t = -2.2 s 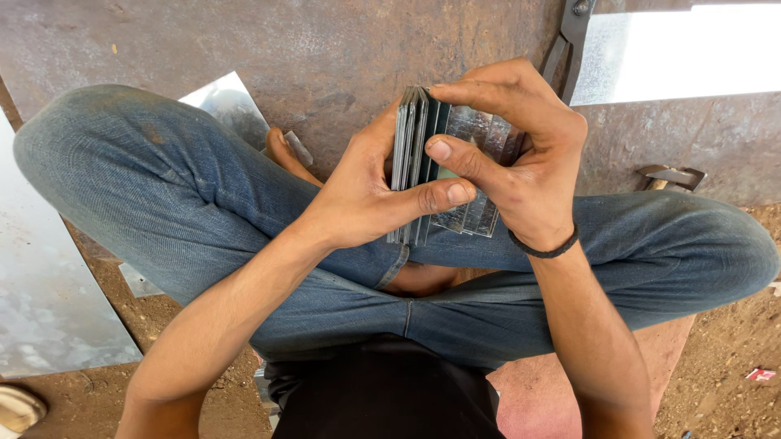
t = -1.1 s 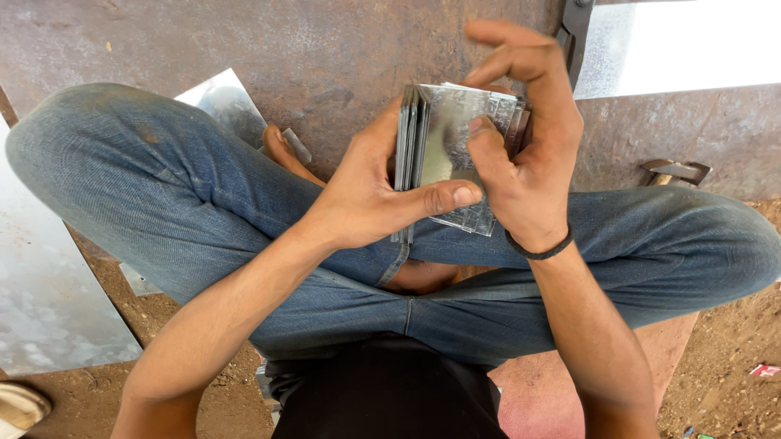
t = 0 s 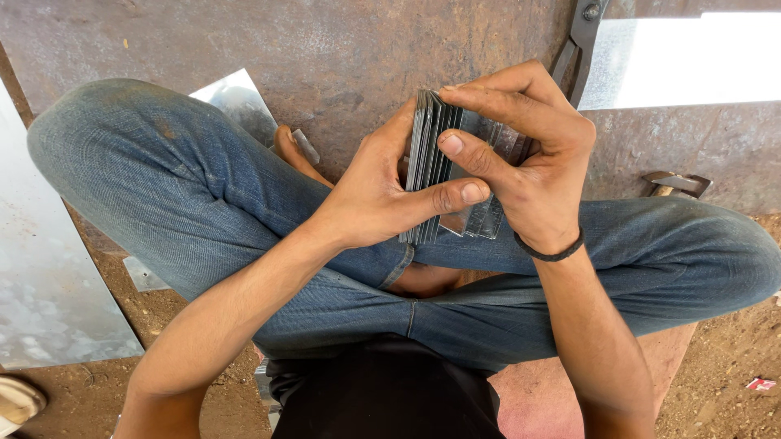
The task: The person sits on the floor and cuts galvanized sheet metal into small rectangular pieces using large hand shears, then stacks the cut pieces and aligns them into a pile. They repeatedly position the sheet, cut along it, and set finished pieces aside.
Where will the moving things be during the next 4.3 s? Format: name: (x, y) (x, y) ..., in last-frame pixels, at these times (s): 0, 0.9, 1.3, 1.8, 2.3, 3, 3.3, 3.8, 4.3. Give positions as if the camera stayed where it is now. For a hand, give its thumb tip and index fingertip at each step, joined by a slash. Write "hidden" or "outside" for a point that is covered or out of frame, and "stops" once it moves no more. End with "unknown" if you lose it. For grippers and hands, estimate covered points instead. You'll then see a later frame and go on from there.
stack of rectangular metal pieces: (454, 165) (444, 172) (442, 157) (449, 166) (490, 176) (516, 184) (520, 184) (513, 186) (521, 194)
left hand: (484, 192)/(462, 123) (470, 197)/(455, 124) (466, 189)/(453, 115) (480, 196)/(464, 112) (526, 207)/(500, 129) (530, 204)/(517, 166) (532, 205)/(518, 168) (527, 209)/(514, 175) (530, 211)/(521, 180)
right hand: (440, 134)/(454, 92) (428, 140)/(440, 96) (429, 133)/(442, 86) (436, 132)/(449, 77) (487, 135)/(491, 92) (502, 181)/(515, 148) (510, 179)/(521, 154) (511, 183)/(523, 157) (511, 189)/(523, 163)

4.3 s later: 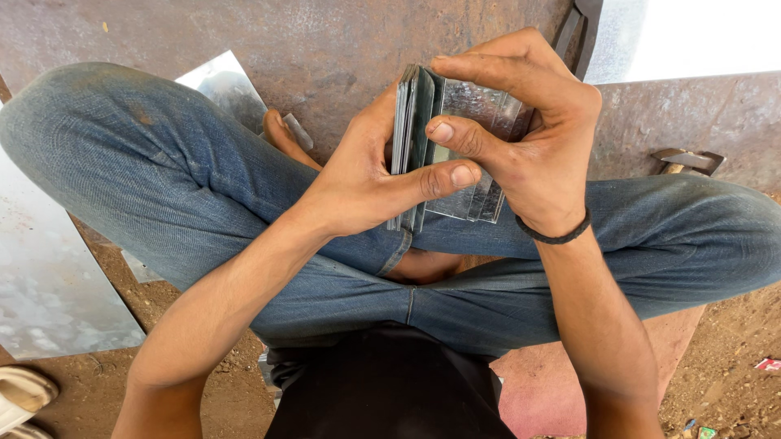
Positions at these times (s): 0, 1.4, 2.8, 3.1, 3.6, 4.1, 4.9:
stack of rectangular metal pieces: (449, 144) (379, 144) (394, 167) (383, 167) (386, 169) (385, 163) (408, 117)
left hand: (468, 179)/(454, 117) (438, 200)/(422, 99) (410, 172)/(414, 126) (405, 171)/(409, 118) (405, 172)/(409, 121) (400, 174)/(413, 112) (406, 107)/(415, 58)
right hand: (424, 132)/(446, 70) (382, 138)/(401, 64) (387, 143)/(402, 94) (381, 141)/(396, 94) (384, 143)/(399, 96) (436, 128)/(439, 89) (426, 70)/outside

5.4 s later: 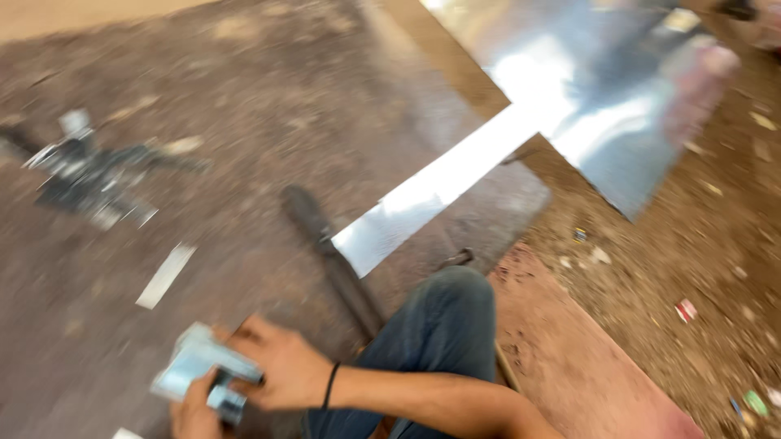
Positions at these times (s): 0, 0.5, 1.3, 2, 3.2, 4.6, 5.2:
stack of rectangular metal pieces: (205, 370) (185, 339) (195, 288) (151, 324) stops
thin stack of rectangular metal pieces: hidden hidden (161, 388) (224, 358) (250, 367) (260, 373) (261, 375)
left hand: (208, 356)/(202, 339) (171, 330)/(183, 317) (147, 364)/(145, 349) (251, 356)/(219, 323) (292, 363)/(257, 331) (291, 364)/(251, 330) (292, 364)/(250, 330)
right hand: (232, 389)/(214, 332) (211, 361)/(202, 307) (227, 294)/(217, 272) (244, 332)/(227, 300) outside outside outside

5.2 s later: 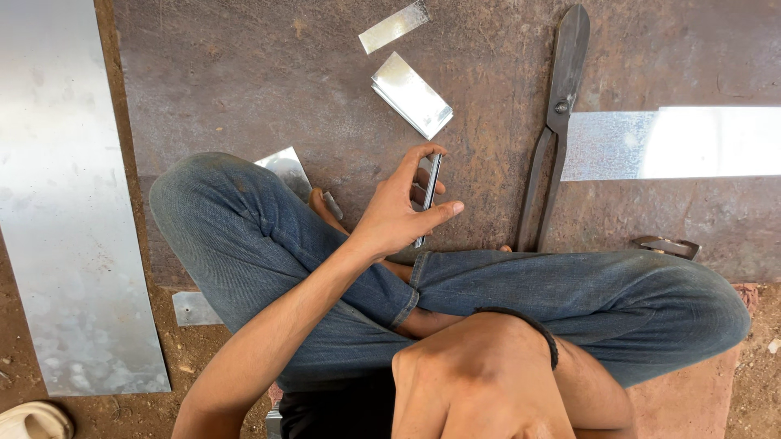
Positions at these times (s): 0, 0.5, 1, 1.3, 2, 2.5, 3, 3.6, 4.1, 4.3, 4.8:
thin stack of rectangular metal pieces: (428, 195) (428, 195) (426, 189) (425, 185) (425, 92) (442, 140) (446, 153) (445, 148) (433, 154) (429, 154) (443, 163)
left hand: (460, 208)/(444, 149) (458, 208)/(441, 149) (456, 201)/(443, 147) (455, 195)/(440, 142) (471, 119)/(436, 26) (478, 192)/(461, 73) (482, 205)/(461, 81) (486, 192)/(457, 82) (461, 152)/(448, 88) (453, 153)/(439, 91) (482, 200)/(458, 94)
right hand: outside/(496, 412) outside/(496, 414) (464, 387)/(460, 369) (463, 392)/(451, 367) (503, 83)/(496, 88) (440, 144)/(446, 88) (444, 150)/(450, 98) (451, 135)/(457, 90) (443, 122)/(468, 141) (437, 120)/(456, 135) (431, 162)/(440, 105)

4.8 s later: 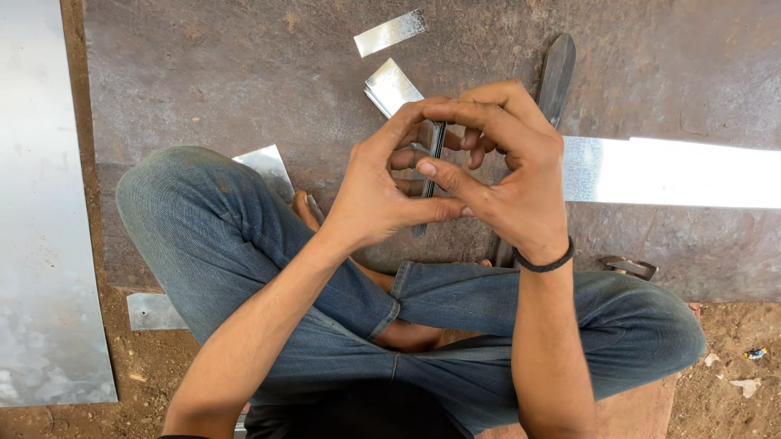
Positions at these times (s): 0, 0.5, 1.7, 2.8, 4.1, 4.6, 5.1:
stack of rectangular metal pieces: (394, 90) (394, 90) (404, 106) (406, 106) (414, 85) (417, 94) (412, 96)
thin stack of rectangular metal pieces: (431, 168) (390, 120) hidden hidden hidden hidden hidden
left hand: (466, 209)/(451, 100) (407, 110)/(374, 73) (373, 117)/(419, 72) (376, 132)/(414, 81) (412, 100)/(398, 19) (412, 99)/(403, 42) (414, 103)/(405, 72)
right hand: (419, 166)/(434, 109) (425, 130)/(422, 105) (399, 135)/(430, 83) (391, 129)/(419, 89) (425, 106)/(444, 47) (428, 103)/(438, 61) (428, 108)/(434, 72)

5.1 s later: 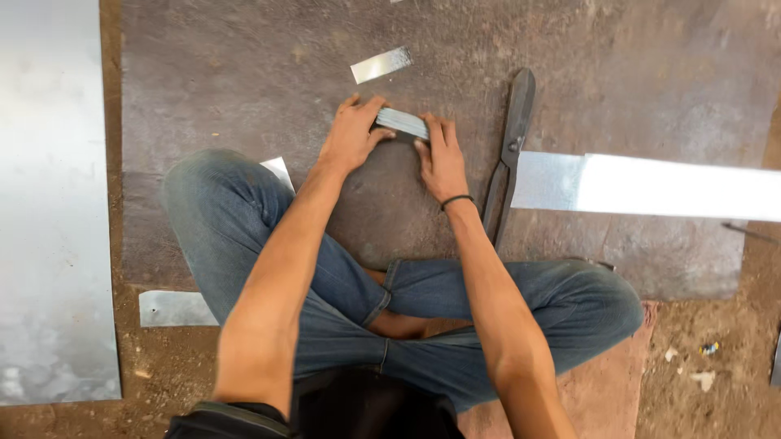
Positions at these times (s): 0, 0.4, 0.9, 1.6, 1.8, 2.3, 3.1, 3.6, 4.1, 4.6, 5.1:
stack of rectangular metal pieces: (402, 123) (345, 265) (173, 420) outside (236, 406) (260, 354) (254, 352) (211, 339) hidden hidden hidden
left hand: (403, 129)/(395, 103) (328, 277)/(316, 247) (153, 431)/outside outside (223, 415)/(217, 409) (246, 349)/(246, 343) (240, 346)/(194, 342) (223, 332)/(186, 341) (199, 236)/(175, 183) (335, 287)/(349, 227) (380, 269)/(380, 266)
right hand: (415, 134)/(420, 104) (367, 278)/(361, 243) (330, 289)/(311, 264) (370, 251)/(362, 247) (377, 267)/(366, 254) (544, 245)/(533, 233) (543, 270)/(555, 251) (477, 318)/(491, 299) (315, 174)/(311, 136) (393, 261)/(395, 237) (520, 257)/(549, 224)

